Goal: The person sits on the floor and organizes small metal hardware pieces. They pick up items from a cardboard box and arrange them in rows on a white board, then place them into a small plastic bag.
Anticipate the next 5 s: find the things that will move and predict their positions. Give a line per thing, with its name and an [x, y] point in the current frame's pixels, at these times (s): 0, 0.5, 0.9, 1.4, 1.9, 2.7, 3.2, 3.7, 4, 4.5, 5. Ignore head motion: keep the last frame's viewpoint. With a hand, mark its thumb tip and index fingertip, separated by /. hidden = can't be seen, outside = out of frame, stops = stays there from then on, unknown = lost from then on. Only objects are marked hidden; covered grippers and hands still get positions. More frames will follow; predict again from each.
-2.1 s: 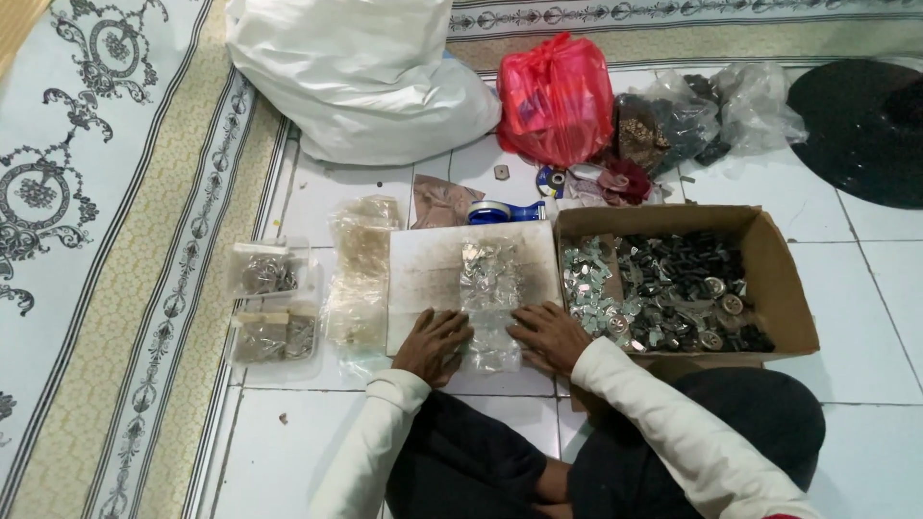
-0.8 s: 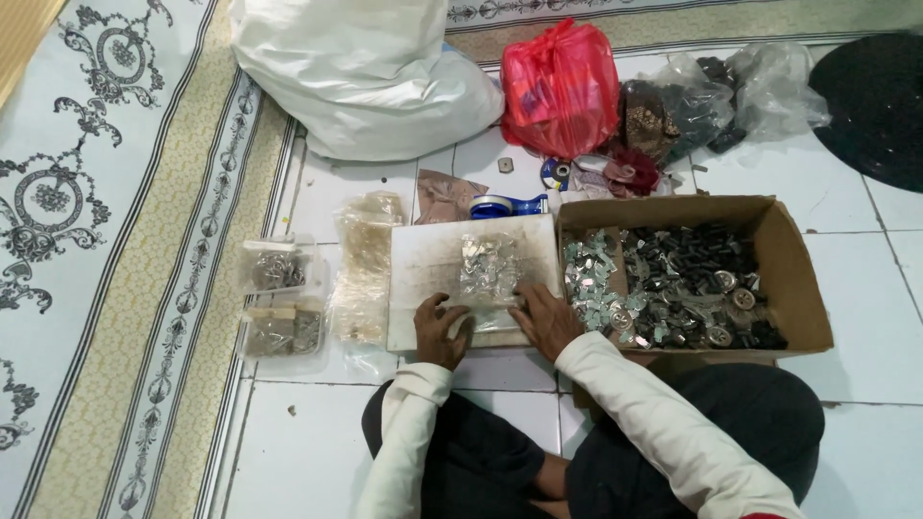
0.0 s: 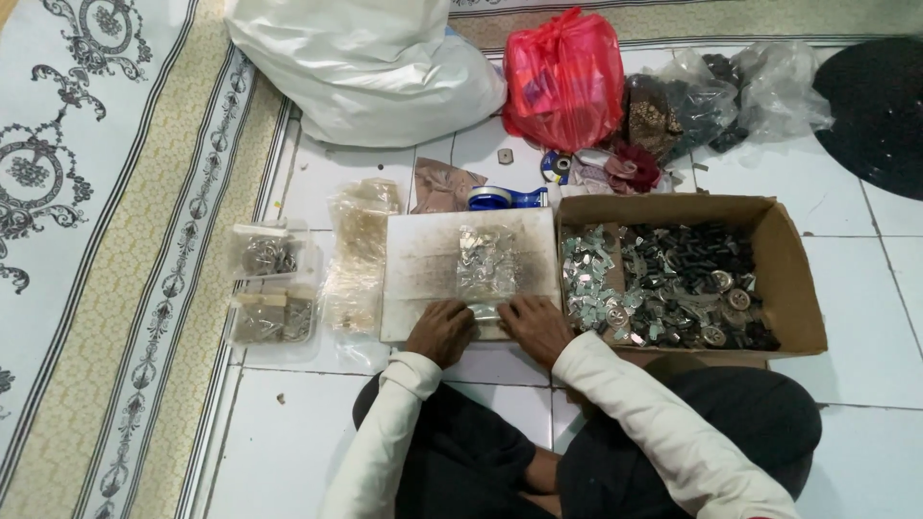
left hand: [476, 327]/[472, 321] [467, 308]/[459, 307] [471, 308]/[460, 309] [474, 320]/[472, 310] [463, 303]/[469, 296] [472, 300]/[474, 292] [469, 277]/[466, 273] [491, 296]/[487, 273] [506, 293]/[500, 270] stops
right hand: [499, 322]/[501, 311] [507, 306]/[509, 305] [511, 306]/[508, 299] [498, 317]/[498, 302] [502, 300]/[500, 294] [505, 298]/[503, 289] [507, 272]/[509, 268] [513, 274]/[516, 266] [517, 268]/[516, 264] [544, 175]/[547, 182] [534, 193]/[535, 195]

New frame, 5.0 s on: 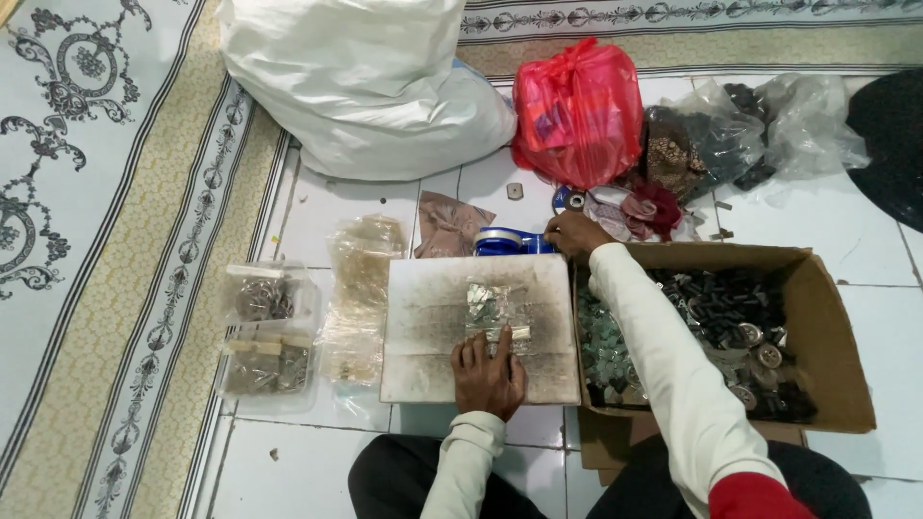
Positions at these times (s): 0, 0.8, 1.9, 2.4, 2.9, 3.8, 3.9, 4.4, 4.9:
left hand: [513, 357]/[507, 328] [512, 356]/[507, 328] [511, 358]/[507, 329] [513, 358]/[507, 329] [511, 357]/[508, 327] [511, 360]/[507, 337] [512, 360]/[507, 341] [514, 361]/[504, 348] [512, 360]/[503, 351]
right hand: [544, 236]/[545, 237] [550, 245]/[575, 241] [557, 241]/[569, 224] [574, 235]/[577, 224] [523, 283]/[491, 236] [502, 320]/[458, 281] [502, 317]/[458, 280] [497, 307]/[463, 277] [500, 287]/[483, 255]

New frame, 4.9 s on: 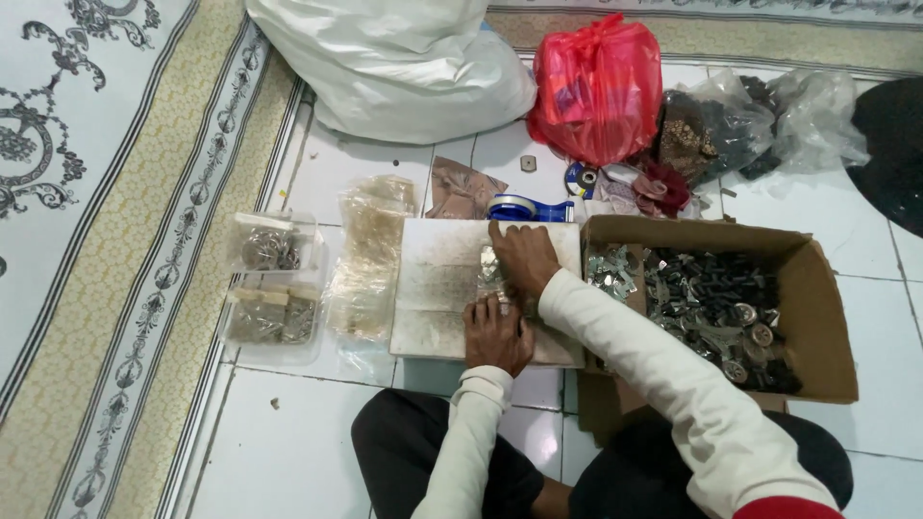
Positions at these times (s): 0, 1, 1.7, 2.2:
small clear plastic bag of metal pieces: [499, 277] [513, 271] [523, 292] [541, 318]
left hand: [522, 320]/[513, 311] [519, 304]/[514, 300] [544, 323]/[536, 313] [528, 358]/[523, 347]
right hand: [511, 253]/[497, 220] [580, 367]/[580, 352] [563, 369]/[560, 333] [541, 347]/[551, 327]

